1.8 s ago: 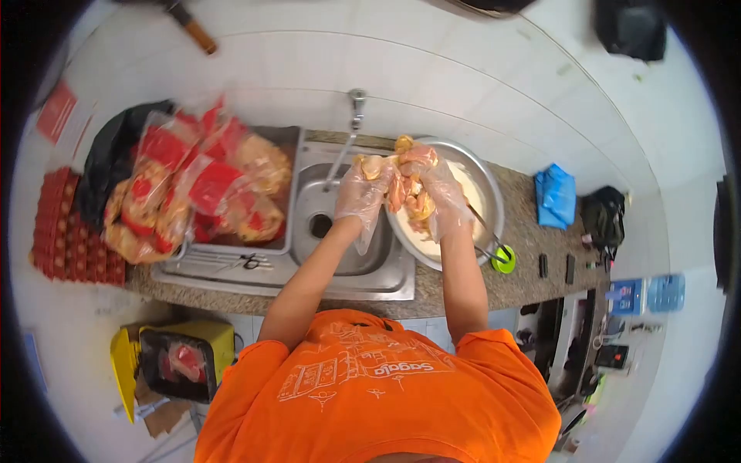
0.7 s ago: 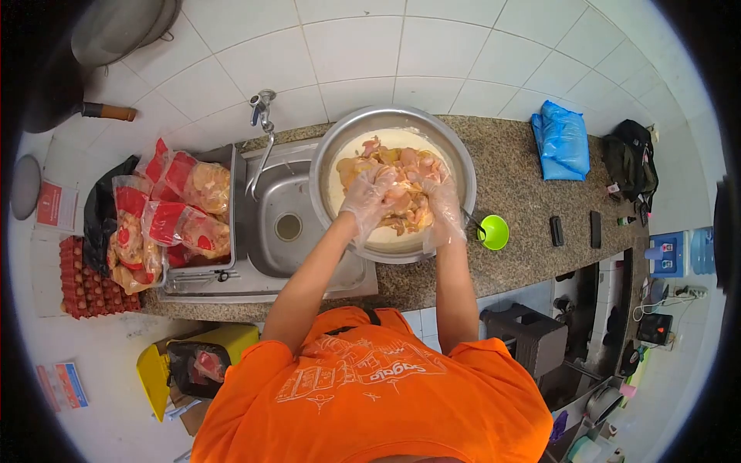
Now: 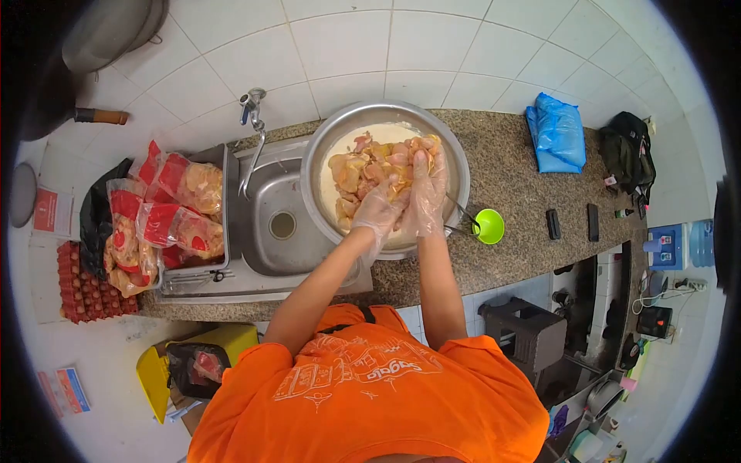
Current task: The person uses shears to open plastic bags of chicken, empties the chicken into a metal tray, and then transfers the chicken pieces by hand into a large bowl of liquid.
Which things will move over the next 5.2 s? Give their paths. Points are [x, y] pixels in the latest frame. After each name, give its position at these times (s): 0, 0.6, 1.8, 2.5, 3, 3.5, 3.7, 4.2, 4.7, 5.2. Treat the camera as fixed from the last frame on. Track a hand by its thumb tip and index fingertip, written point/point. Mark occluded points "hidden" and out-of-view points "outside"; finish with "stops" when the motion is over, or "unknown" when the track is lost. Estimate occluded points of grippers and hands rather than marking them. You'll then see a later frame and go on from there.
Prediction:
clear and red plastic chicken bag: [183, 228] [183, 228] [183, 228] [184, 229] [195, 220] [191, 220] [183, 221] [181, 213] [150, 221] [185, 232]
handful of raw chicken pieces: [411, 164] [395, 178] [387, 181] [266, 216] hidden hidden hidden hidden hidden hidden
handful of raw chicken pieces: hidden hidden hidden hidden hidden hidden hidden [176, 214] [180, 201] [369, 165]
left hand: [411, 192]/[400, 179] [377, 174]/[363, 159] [367, 154]/[375, 161] [151, 230]/[156, 241] [162, 219]/[163, 217] [153, 215]/[159, 213] [147, 218]/[151, 216] [144, 227]/[146, 228] [133, 215]/[145, 208] [339, 156]/[350, 148]
right hand: [417, 149]/[418, 139] [416, 165]/[415, 152] [410, 171]/[408, 159] [197, 225]/[195, 221] [202, 239]/[196, 248] [233, 227]/[230, 226] [202, 230]/[200, 237] [163, 228]/[161, 217] [171, 217]/[165, 200] [368, 172]/[369, 152]

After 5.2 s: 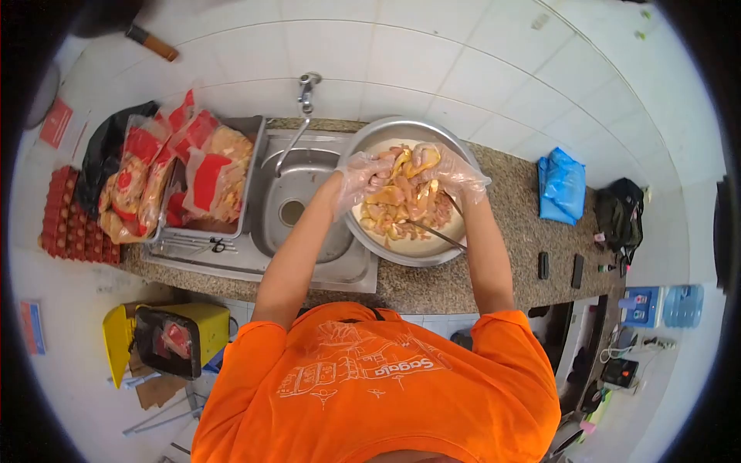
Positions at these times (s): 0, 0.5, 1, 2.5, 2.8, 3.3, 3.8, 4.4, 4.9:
clear and red plastic chicken bag: [213, 185] [213, 185] [213, 185] [213, 185] [213, 185] [203, 195] [200, 188] [195, 181] [230, 145]
handful of raw chicken pieces: [411, 174] [427, 186] [451, 196] [421, 188] [415, 186] [415, 186] hidden hidden hidden
left hand: [394, 158]/[400, 154] [420, 162]/[420, 155] [444, 181]/[434, 181] [414, 164]/[409, 167] [328, 173]/[313, 167] [188, 189]/[181, 180] [171, 176]/[174, 177] [161, 170]/[162, 170] [183, 192]/[186, 186]
right hand: [417, 179]/[422, 162] [434, 206]/[437, 194] [458, 195]/[469, 186] [439, 184]/[443, 174] [442, 199]/[447, 192] [229, 195]/[220, 196] [219, 204]/[224, 205] [251, 180]/[247, 183] [203, 158]/[204, 153]

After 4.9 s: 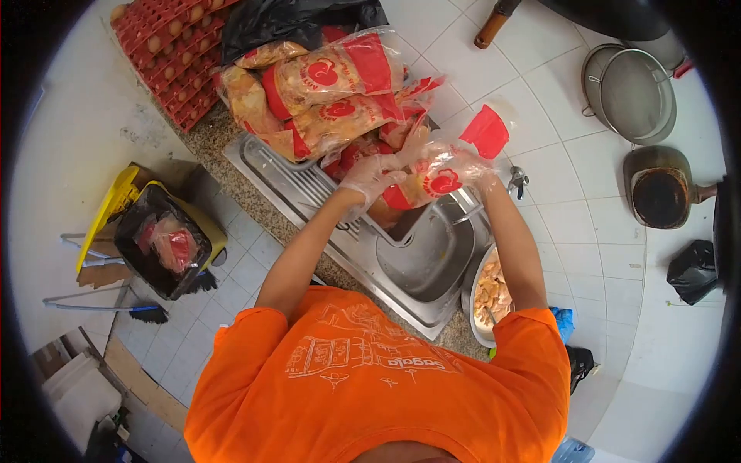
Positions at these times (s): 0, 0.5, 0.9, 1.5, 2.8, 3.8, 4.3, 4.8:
clear and red plastic chicken bag: [446, 166] [432, 136] [418, 103] [155, 181] [164, 236] stops
handful of raw chicken pieces: [454, 164] [451, 134] [432, 115] [129, 172] [527, 288] [526, 310] [524, 312] [517, 306]
left hand: [401, 175]/[403, 170] [372, 152]/[373, 160] [382, 149]/[376, 132] [140, 237]/[139, 241] [523, 280]/[524, 277] [530, 303]/[524, 301] [533, 308]/[529, 303] [531, 294]/[528, 288]
right hand: [432, 160]/[425, 150] [453, 151]/[440, 137] [431, 127]/[436, 108] [122, 174]/[113, 161] [536, 294]/[539, 298] [544, 313]/[546, 306] [540, 320]/[539, 308] [530, 312]/[530, 304]

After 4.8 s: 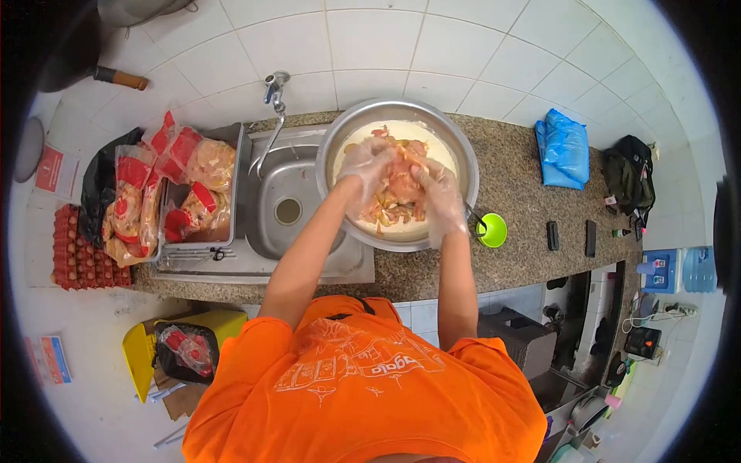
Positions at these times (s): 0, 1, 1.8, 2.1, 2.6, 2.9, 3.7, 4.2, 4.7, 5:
clear and red plastic chicken bag: [195, 212] [195, 212] [181, 196] [181, 198] [189, 203] [199, 205] [209, 208] [219, 197] [194, 199] [186, 201]
handful of raw chicken pieces: hidden hidden hidden hidden hidden hidden hidden hidden [186, 195] [155, 189]
left hand: [397, 150]/[398, 146] [154, 233]/[149, 235] [144, 178]/[151, 174] [144, 174]/[151, 172] [154, 177]/[161, 172] [165, 175]/[172, 172] [167, 170]/[174, 175] [176, 171]/[180, 176] [146, 193]/[151, 190] [137, 201]/[144, 199]
right hand: [412, 171]/[409, 161] [185, 212]/[184, 202] [144, 173]/[141, 169] [158, 189]/[160, 182] [194, 231]/[187, 222] [205, 230]/[205, 226] [209, 224]/[206, 221] [219, 208]/[212, 208] [189, 196]/[185, 194] [160, 191]/[157, 183]

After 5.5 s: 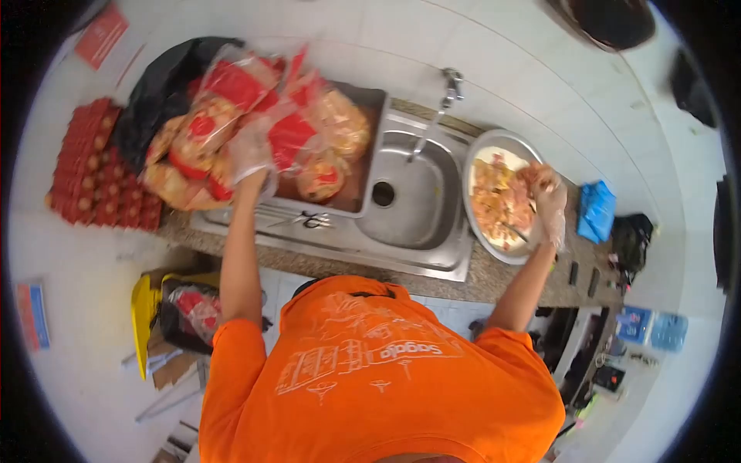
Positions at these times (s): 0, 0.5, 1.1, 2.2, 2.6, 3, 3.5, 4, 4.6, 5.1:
handful of raw chicken pieces: hidden hidden hidden [330, 156] [525, 161] hidden hidden hidden hidden hidden
handful of raw chicken pieces: hidden hidden hidden hidden hidden hidden hidden hidden [327, 161] [332, 129]
left hand: [260, 119]/[263, 120] [293, 114]/[293, 114] [289, 114]/[287, 119] [272, 125]/[277, 120] [282, 116]/[289, 113] [289, 115]/[285, 115] [292, 124]/[293, 127] [283, 113]/[287, 117] [278, 117]/[283, 112] [271, 113]/[269, 124]
right hand: [527, 175]/[532, 166] [317, 170]/[311, 168] [329, 173]/[320, 167] [326, 138]/[332, 136] [517, 143]/[519, 152] [378, 158]/[367, 154] [310, 182]/[312, 177] [326, 171]/[318, 168] [326, 156]/[328, 154] [320, 121]/[321, 124]

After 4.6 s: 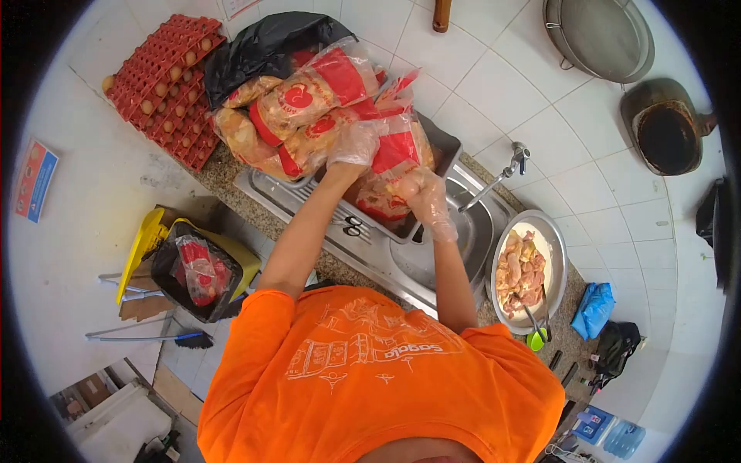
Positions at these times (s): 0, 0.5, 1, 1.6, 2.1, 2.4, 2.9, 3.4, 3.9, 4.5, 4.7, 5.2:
clear and red plastic chicken bag: [388, 171] [381, 170] [385, 170] [388, 178] [393, 183] [404, 170] [421, 159] [379, 159] [393, 171] [397, 166] [390, 155] [161, 249]
handful of raw chicken pieces: [402, 183] [413, 157] [566, 253] hidden hidden hidden hidden hidden hidden hidden hidden hidden
handful of raw chicken pieces: hidden hidden hidden hidden hidden hidden [440, 166] [425, 156] [429, 142] [549, 272] hidden hidden
left hand: [377, 126]/[380, 123] [370, 119]/[361, 127] [377, 121]/[363, 124] [394, 136]/[389, 138] [398, 136]/[388, 141] [387, 122]/[381, 128] [402, 111]/[402, 110] [362, 108]/[360, 114] [386, 112]/[377, 118] [387, 117]/[381, 121] [391, 92]/[379, 101] [88, 239]/[97, 236]
right hand: [403, 178]/[405, 177] [406, 146]/[405, 149] [569, 238]/[568, 236] [372, 197]/[363, 192] [374, 202]/[377, 196] [405, 186]/[396, 177] [425, 169]/[430, 171] [419, 158]/[444, 164] [425, 145]/[437, 154] [550, 265]/[551, 261] [532, 276]/[537, 272] [496, 219]/[504, 210]

